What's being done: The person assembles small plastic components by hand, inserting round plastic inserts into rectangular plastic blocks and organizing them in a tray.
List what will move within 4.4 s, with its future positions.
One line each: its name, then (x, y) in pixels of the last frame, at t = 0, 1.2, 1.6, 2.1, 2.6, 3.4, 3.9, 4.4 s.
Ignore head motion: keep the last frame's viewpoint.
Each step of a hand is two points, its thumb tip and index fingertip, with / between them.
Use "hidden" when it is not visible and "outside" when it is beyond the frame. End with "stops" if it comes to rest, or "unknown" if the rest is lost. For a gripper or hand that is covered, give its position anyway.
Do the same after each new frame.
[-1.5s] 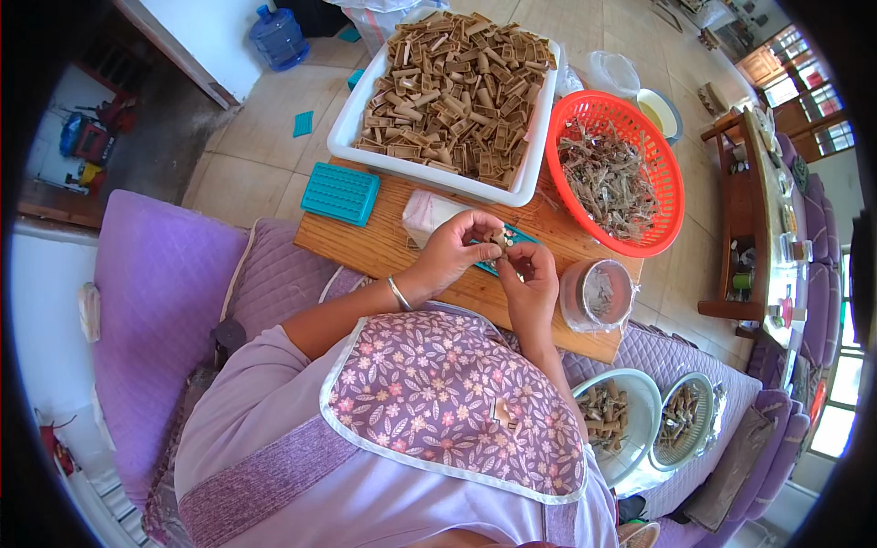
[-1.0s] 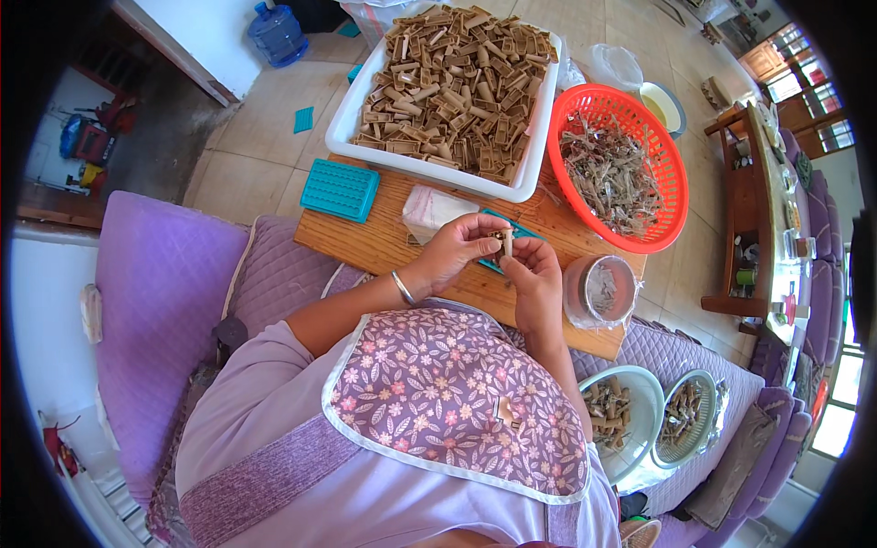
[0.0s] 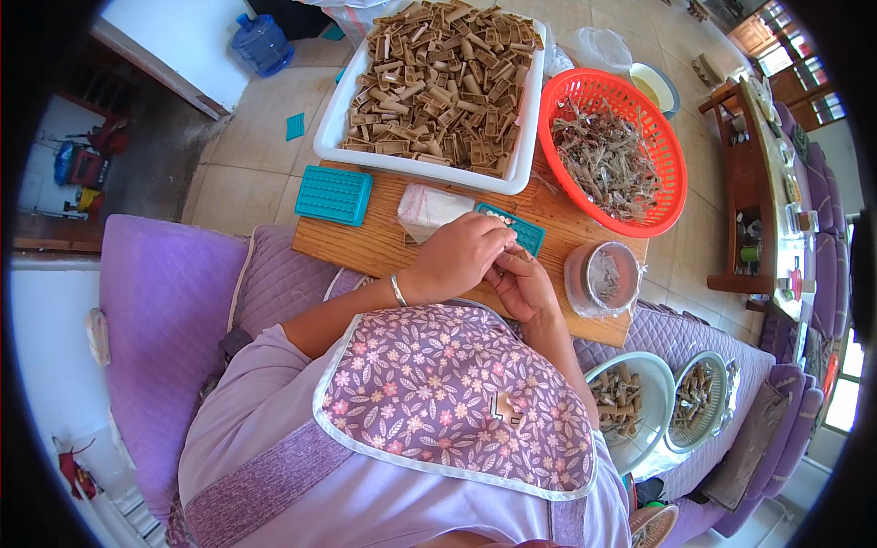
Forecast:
brown plastic casing with wire light: hidden (476, 257) (478, 269) (474, 272) (478, 272) (480, 281) (478, 273) (485, 251)
brown plastic cover: hidden (541, 256) (522, 267) (535, 275) (539, 268) (512, 275) hidden hidden
left hand: (501, 253)/(511, 240) (477, 247)/(484, 238) (481, 261)/(489, 252) (476, 264)/(484, 257) (482, 262)/(488, 258) (484, 276)/(489, 268) (479, 262)/(485, 254) (486, 238)/(490, 231)
right hand: (502, 246)/(492, 241) (517, 250)/(515, 242) (491, 262)/(495, 257) (502, 267)/(502, 260) (535, 263)/(537, 257) (495, 275)/(499, 268) (489, 262)/(495, 254) (512, 247)/(507, 239)

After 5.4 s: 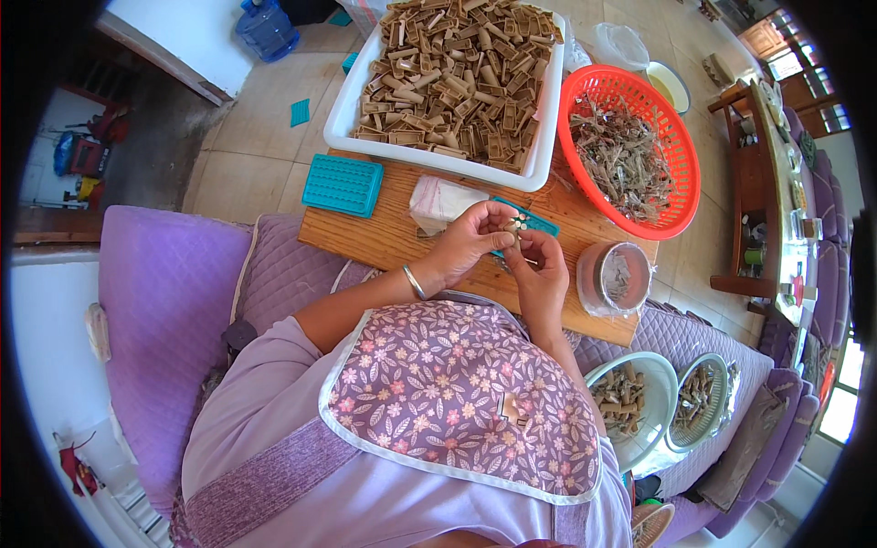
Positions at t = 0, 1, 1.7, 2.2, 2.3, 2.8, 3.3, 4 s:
brown plastic casing with wire light: (511, 229) (513, 257) (512, 262) (529, 270) (532, 273) (527, 272) stops
left hand: (510, 236)/(512, 213) (510, 246)/(522, 237) (511, 248)/(524, 242) (528, 256)/(537, 250) stops
right hand: (510, 251)/(522, 236) (612, 277)/(617, 268) (630, 271)/(626, 263) (595, 271)/(597, 263) (570, 271)/(571, 263) (553, 270)/(551, 264) (551, 270)/(550, 265) (543, 267)/(547, 262)

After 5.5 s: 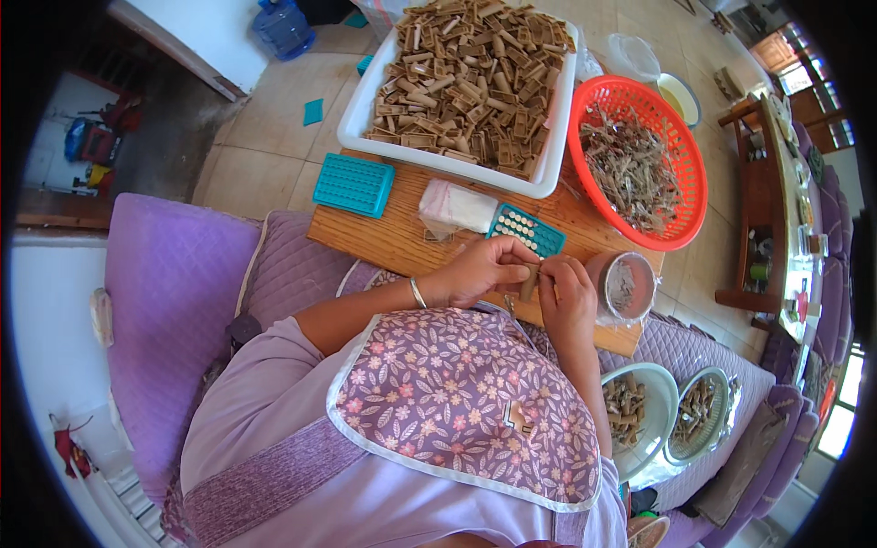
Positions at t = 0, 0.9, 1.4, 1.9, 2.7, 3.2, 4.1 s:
brown plastic casing with wire light: (529, 281) (587, 336) hidden hidden hidden hidden hidden
small wired LED light: hidden hidden hidden hidden (547, 258) (537, 262) (525, 274)
left hand: (528, 270)/(535, 262) (537, 223)/(553, 211) (497, 154)/(503, 150) (499, 261)/(521, 252) (541, 260)/(549, 244) (529, 262)/(532, 242) (519, 281)/(524, 258)
right hand: (546, 274)/(549, 269) (596, 346)/(602, 336) (651, 341)/(662, 333) (598, 166)/(601, 160) (550, 263)/(542, 266) (535, 272)/(534, 274) (523, 282)/(523, 284)

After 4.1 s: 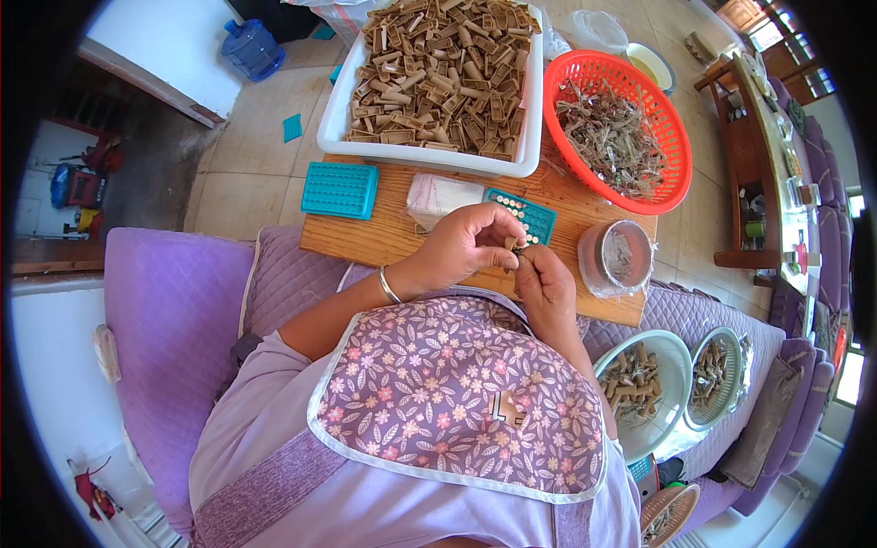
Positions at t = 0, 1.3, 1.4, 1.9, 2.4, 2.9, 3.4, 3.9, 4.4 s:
brown plastic casing: (514, 245) (495, 303) (493, 301) (488, 287) (488, 307) (495, 274) stops
small wired LED light: (519, 253) (502, 318) (500, 317) (493, 321) (487, 324) (487, 316) (487, 309) stops
left hand: (514, 261)/(516, 237) (492, 301)/(498, 281) (489, 297)/(494, 278) (487, 288)/(490, 270) (496, 302)/(503, 280) (495, 264)/(501, 255) stops
right hand: (518, 262)/(519, 264) (507, 322)/(512, 311) (505, 321)/(513, 308) (495, 318)/(494, 304) (507, 295)/(509, 291) (547, 250)/(547, 243) (510, 273)/(512, 270) (544, 239)/(545, 235) (509, 273)/(511, 269)

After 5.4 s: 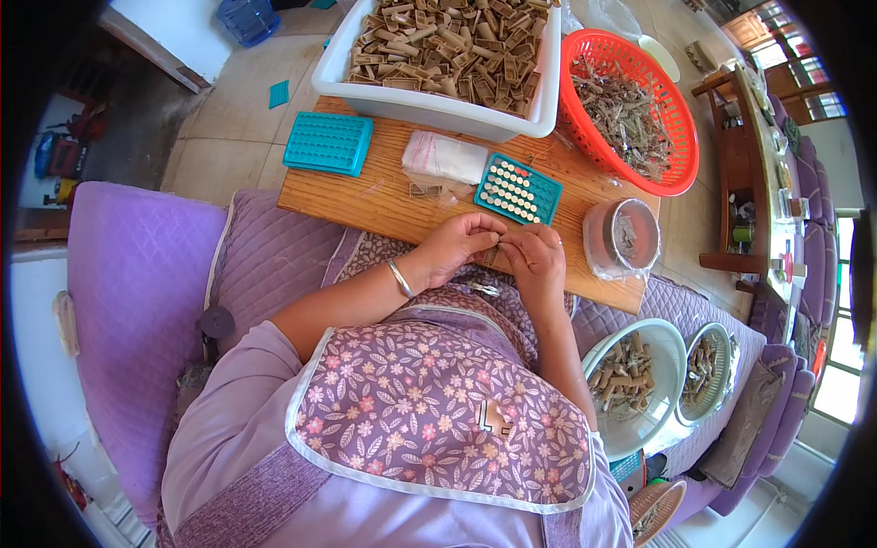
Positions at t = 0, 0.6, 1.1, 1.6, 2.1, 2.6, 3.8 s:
brown plastic casing: (492, 252) (490, 252) (492, 245) (490, 257) (480, 245) (476, 235) (472, 220)
small wired LED light: (482, 288) (483, 290) (488, 282) (485, 286) (475, 274) (472, 276) (470, 265)
left hand: (497, 235)/(503, 230) (494, 239)/(502, 233) (493, 232)/(498, 225) (495, 245)/(500, 237) (486, 232)/(493, 223) (479, 221)/(486, 217) (471, 203)/(478, 198)
right hand: (510, 244)/(511, 237) (523, 234)/(531, 233) (528, 229)/(533, 223) (505, 248)/(511, 244) (492, 230)/(505, 218) (438, 72)/(433, 61) (502, 174)/(512, 154)

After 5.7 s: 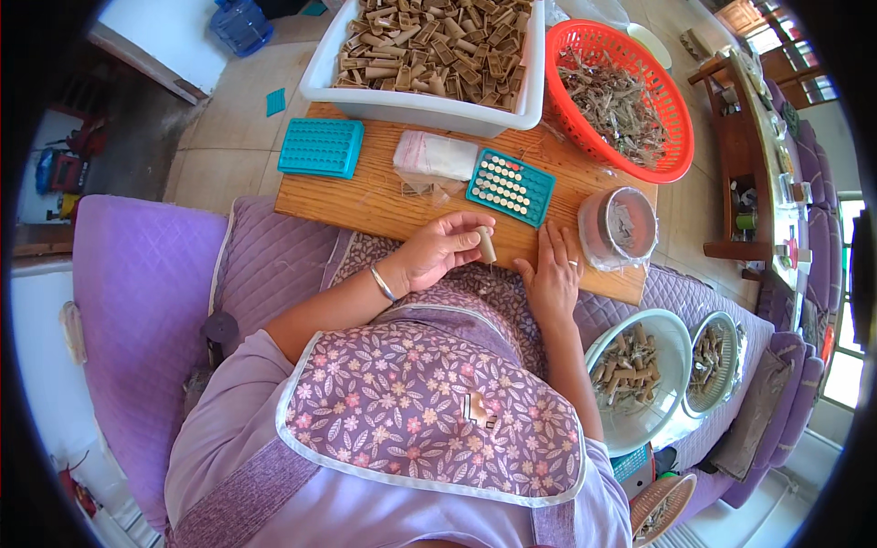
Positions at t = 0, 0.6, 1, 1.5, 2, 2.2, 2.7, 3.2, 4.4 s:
small wired LED light: hidden (489, 288) (486, 287) (475, 285) (468, 289) (468, 287) (470, 289) (478, 287) hidden
right hand: (521, 259)/(547, 230) (517, 273)/(541, 235) (524, 273)/(519, 261) (508, 247)/(506, 236) (504, 258)/(500, 241) (510, 260)/(504, 243) (502, 251)/(503, 236) (502, 247)/(504, 237) (497, 246)/(501, 242)

